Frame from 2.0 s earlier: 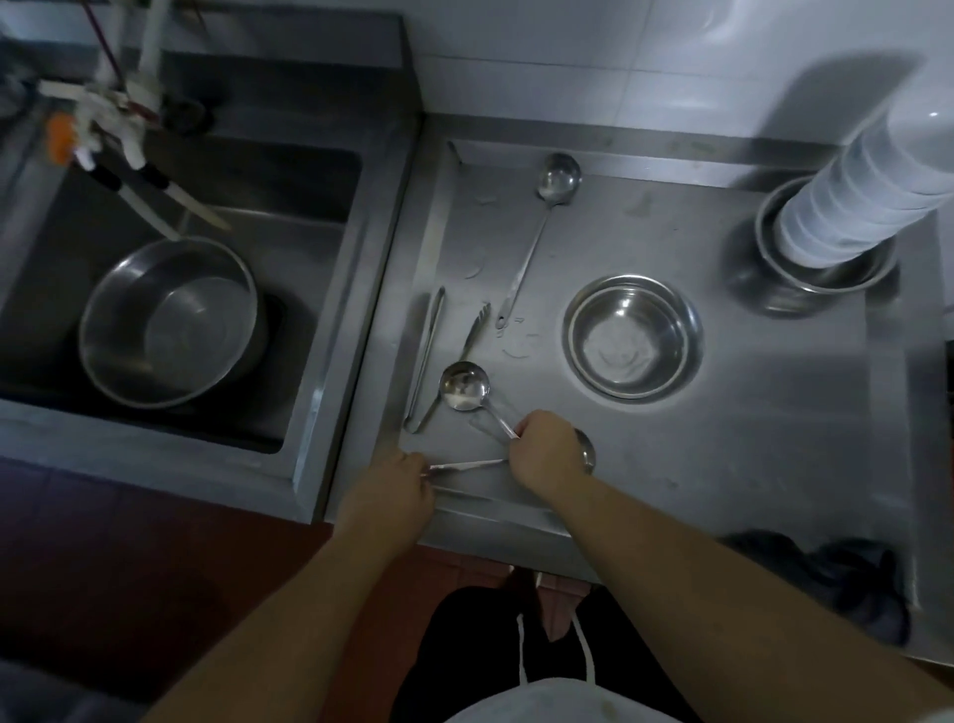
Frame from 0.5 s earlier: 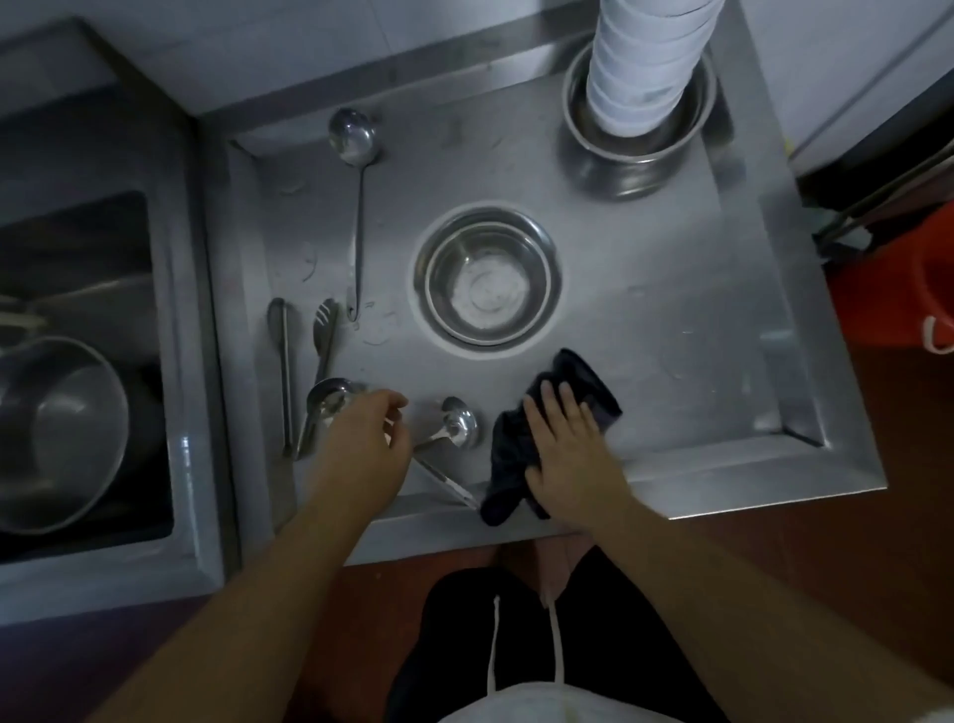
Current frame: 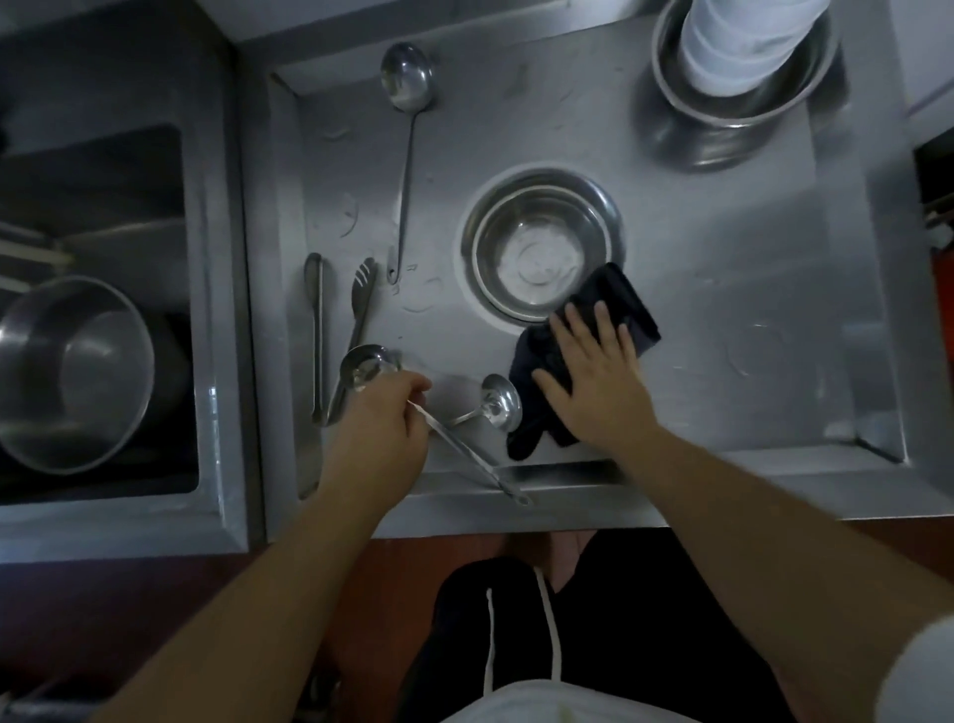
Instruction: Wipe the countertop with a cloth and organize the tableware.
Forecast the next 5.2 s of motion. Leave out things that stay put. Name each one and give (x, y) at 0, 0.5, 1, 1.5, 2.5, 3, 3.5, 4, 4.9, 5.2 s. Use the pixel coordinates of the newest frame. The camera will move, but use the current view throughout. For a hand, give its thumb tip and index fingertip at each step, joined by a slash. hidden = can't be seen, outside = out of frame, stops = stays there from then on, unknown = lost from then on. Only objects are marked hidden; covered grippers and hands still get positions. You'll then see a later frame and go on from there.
dark cleaning cloth: (578, 358) (768, 418) (816, 344) (748, 385) (608, 119) (480, 103) (498, 65) (668, 205) (787, 211) (778, 217)
steel basin with stacked white bowls: (745, 45) (745, 45) (745, 45) (745, 45) (745, 45) (745, 45) (745, 45) (745, 45) (742, 28) (684, 44)
left hand: (409, 406)/(428, 382) (464, 356)/(478, 335) (550, 337)/(541, 318) (572, 319)/(560, 309) (534, 276)/(528, 258) (479, 228)/(482, 214) (446, 230)/(457, 223) (508, 270)/(513, 255) (664, 106)/(665, 100) (608, 115)/(608, 113)
right hand: (538, 375)/(555, 321) (737, 426)/(777, 388) (764, 358)/(801, 315) (708, 430)/(693, 371) (576, 159)/(612, 116) (479, 159)/(475, 116) (486, 114)/(507, 66) (664, 240)/(681, 207) (739, 248)/(771, 209) (737, 252)/(773, 210)

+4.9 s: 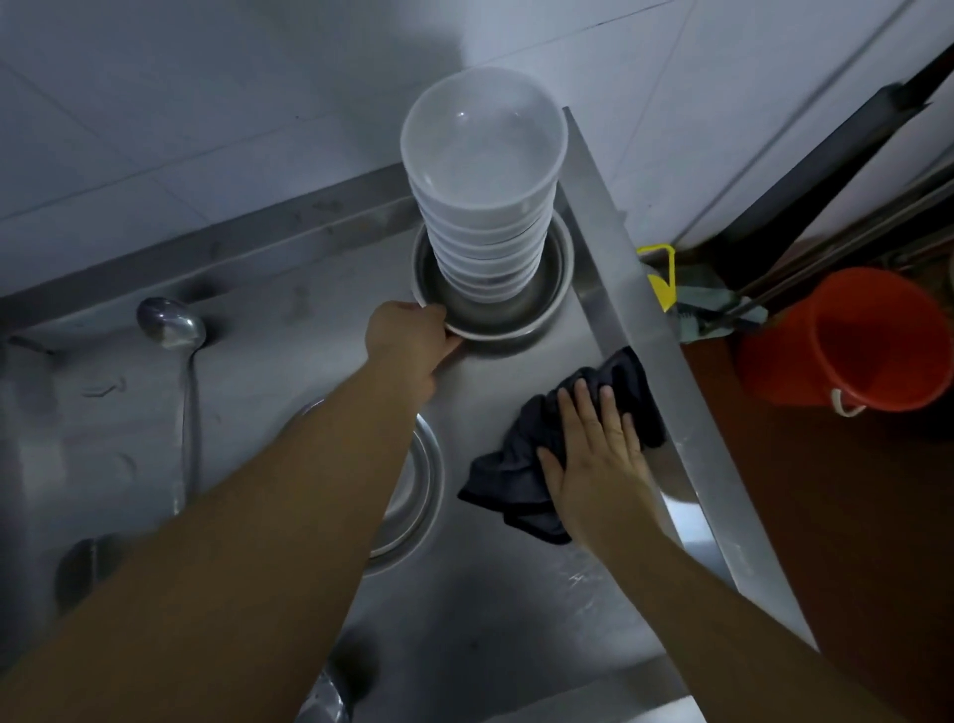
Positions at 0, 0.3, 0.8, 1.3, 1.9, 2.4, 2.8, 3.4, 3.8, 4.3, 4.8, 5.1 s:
dark cleaning cloth: (559, 444) (558, 446) (532, 386) (473, 231) (559, 452) (576, 496) (540, 474) (304, 304) (427, 437) (612, 598) (653, 695) (640, 722)
steel basin with stacked white bowls: (489, 246) (440, 265) (325, 296) (326, 299) (376, 265) (476, 224) (487, 216) stops
left hand: (441, 318)/(438, 316) (390, 332)/(386, 336) (289, 363)/(289, 370) (286, 362)/(279, 365) (332, 332)/(322, 333) (421, 289)/(411, 281) (298, 358)/(298, 357) (118, 467)/(127, 441) (154, 521)/(162, 489) (228, 660)/(238, 621) outside outside
right hand: (548, 446)/(571, 393) (548, 447)/(574, 393) (518, 385)/(551, 339) (431, 247)/(481, 195) (528, 474)/(561, 412) (539, 521)/(573, 456) (509, 495)/(544, 428) (295, 304)/(335, 254) (431, 445)/(439, 389) (614, 587)/(606, 517) (625, 687)/(660, 608) (495, 704)/(505, 647)

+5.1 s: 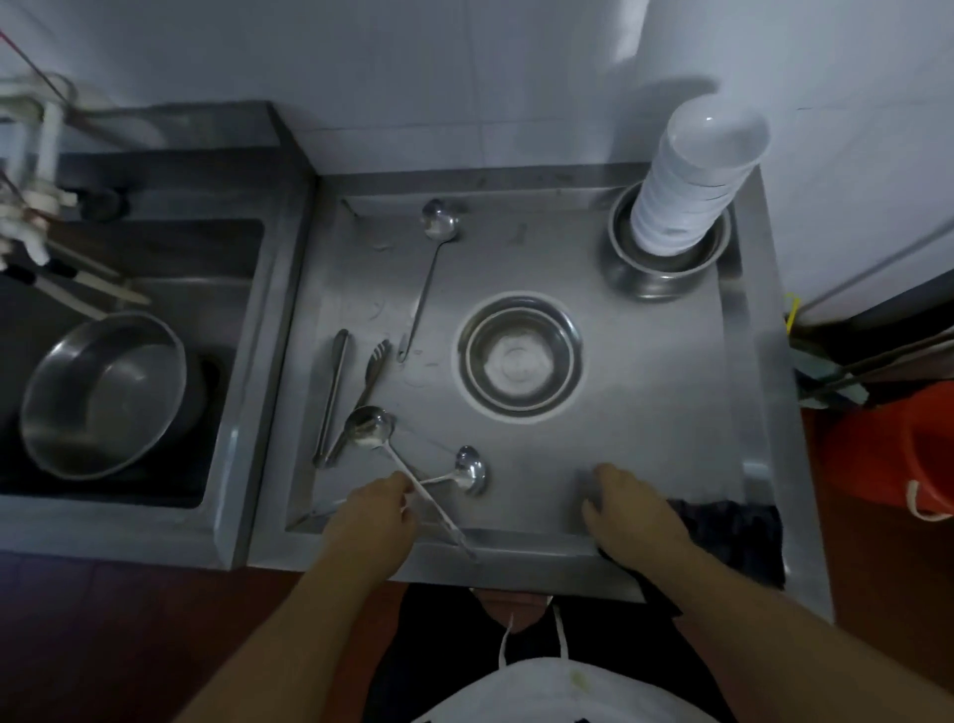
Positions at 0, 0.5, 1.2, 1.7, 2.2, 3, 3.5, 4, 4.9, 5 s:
steel ladle: (414, 480) (402, 461) (405, 460) (586, 427) (642, 415) (646, 409) stops
steel ladle: (417, 483) (417, 483) (417, 483) (417, 483) (417, 483) (417, 483) (417, 483) (418, 492) (573, 444) (605, 439)
left hand: (407, 504)/(411, 487) (318, 496)/(326, 489) (306, 488)/(317, 477) (388, 457)/(400, 446) (446, 472)/(450, 459) (428, 481)/(434, 467) (336, 478)/(348, 460) (285, 495)/(290, 487) (373, 463)/(383, 451) (392, 465)/(401, 453)
right hand: (588, 499)/(598, 480) (416, 491)/(422, 490) (414, 475)/(404, 478) (576, 432)/(576, 421) (636, 418)/(633, 408) (634, 411)/(628, 404) (434, 472)/(433, 477) (392, 490)/(389, 493) (564, 454)/(555, 452) (600, 447)/(592, 447)

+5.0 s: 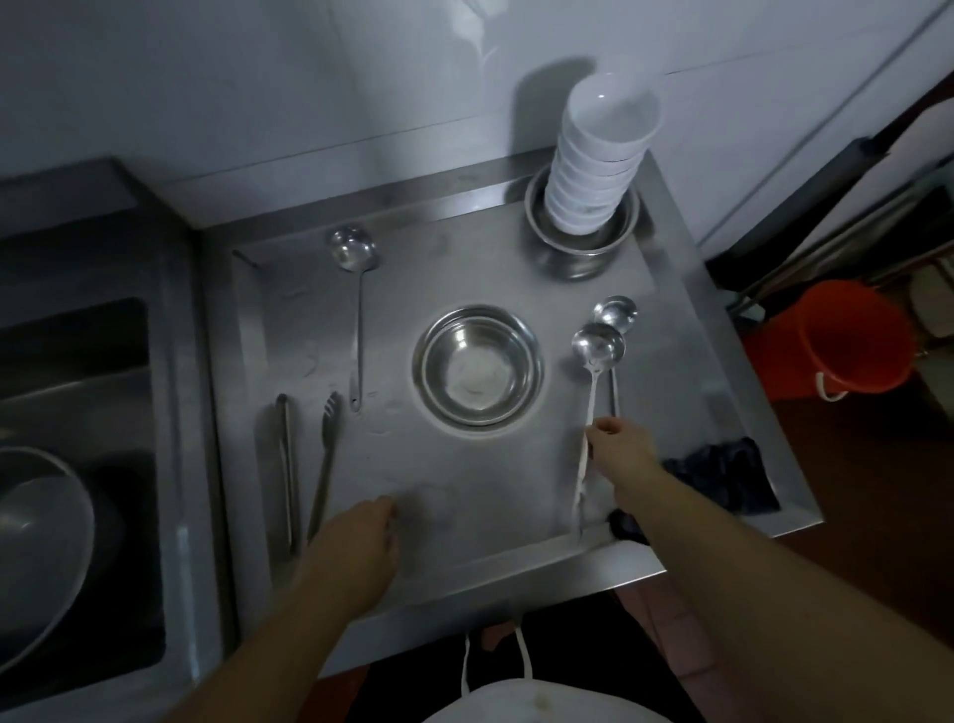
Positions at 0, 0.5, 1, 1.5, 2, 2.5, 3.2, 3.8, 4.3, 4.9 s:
steel ladle: (589, 422) (611, 388) (615, 382) stops
steel ladle: (358, 313) (358, 313) (358, 313) (358, 313) (358, 313) (355, 311) (464, 359) (622, 399) (626, 387) (627, 381)
left hand: (393, 525)/(396, 506) (463, 509)/(460, 487) (478, 515)/(473, 494) (420, 475)/(414, 457) (290, 459)/(291, 450) (262, 471)/(269, 460) (338, 461)/(341, 446) (477, 447)/(475, 431) (483, 471)/(477, 448) (401, 513)/(398, 489)
right hand: (589, 432)/(583, 435) (621, 396)/(611, 400) (625, 391)/(626, 394) (548, 365)/(551, 367) (369, 343)/(380, 343) (356, 328)/(360, 329) (464, 379)/(459, 374) (624, 420)/(617, 415) (632, 403)/(633, 398) (618, 402)/(617, 401)

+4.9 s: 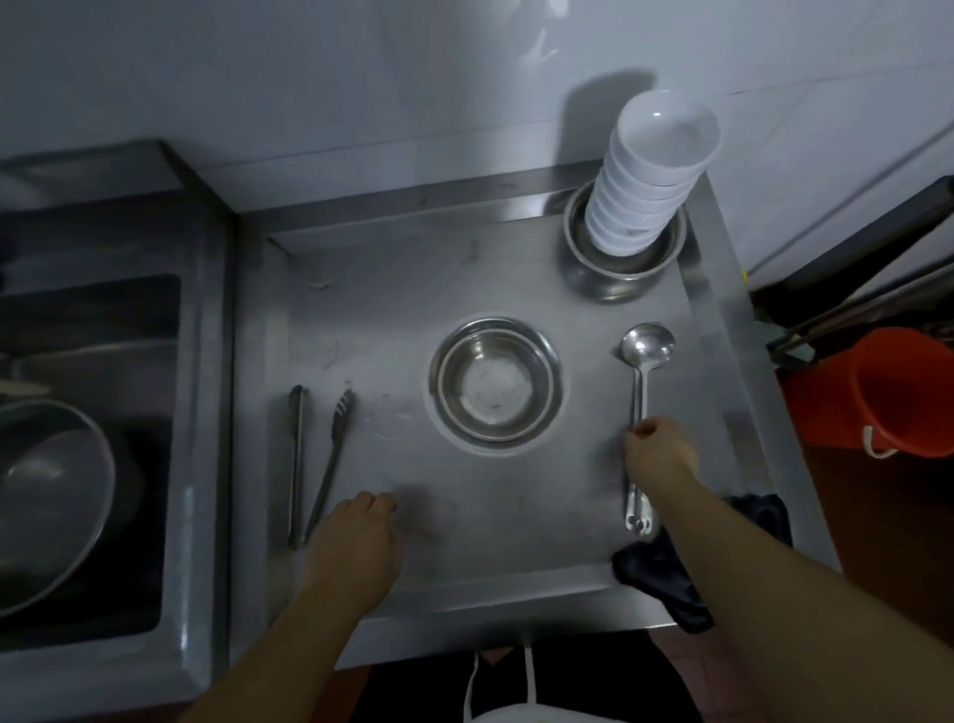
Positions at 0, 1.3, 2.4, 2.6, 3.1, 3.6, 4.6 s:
dark cleaning cloth: (686, 564) (686, 564) (718, 563) (720, 561) (684, 587) (459, 616) (279, 558)
steel tongs: (315, 462) (353, 443) (590, 433) (590, 434) (599, 435) stops
left hand: (390, 527)/(392, 499) (361, 486)/(331, 474) (603, 477)/(570, 453) (603, 474)/(566, 453) (480, 524)/(460, 507) (312, 561)/(310, 527) (168, 549)/(170, 524)
right hand: (631, 438)/(630, 437) (505, 490)/(512, 487) (695, 528)/(710, 507) (664, 546)/(697, 496) (645, 580)/(670, 540) (434, 593)/(480, 554) (265, 574)/(294, 520)

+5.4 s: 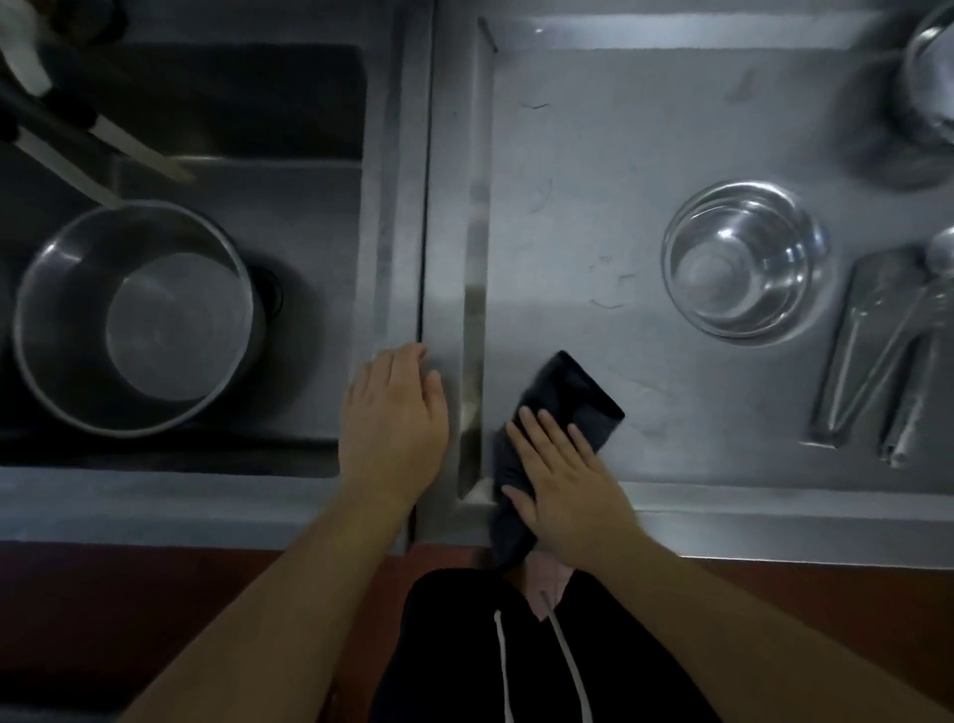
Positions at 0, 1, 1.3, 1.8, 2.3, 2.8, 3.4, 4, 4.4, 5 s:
dark cleaning cloth: (552, 447) (551, 216) (727, 122) (529, 98) (620, 155) (491, 65) (536, 406) (667, 478) (671, 553) outside
left hand: (427, 377)/(418, 355) (519, 264)/(492, 237) (533, 214)/(503, 194) (484, 217)/(465, 194) (489, 179)/(469, 152) (424, 220)/(409, 203) (446, 248)/(437, 220) (519, 428)/(511, 394) (637, 522)/(629, 455) outside
right hand: (509, 483)/(519, 425) (515, 263)/(515, 196) (675, 127)/(737, 76) (494, 98)/(519, 56) (582, 178)/(604, 124) (457, 50)/(482, 14) (517, 450)/(501, 392) (628, 493)/(641, 443) (684, 527)/(688, 509) outside

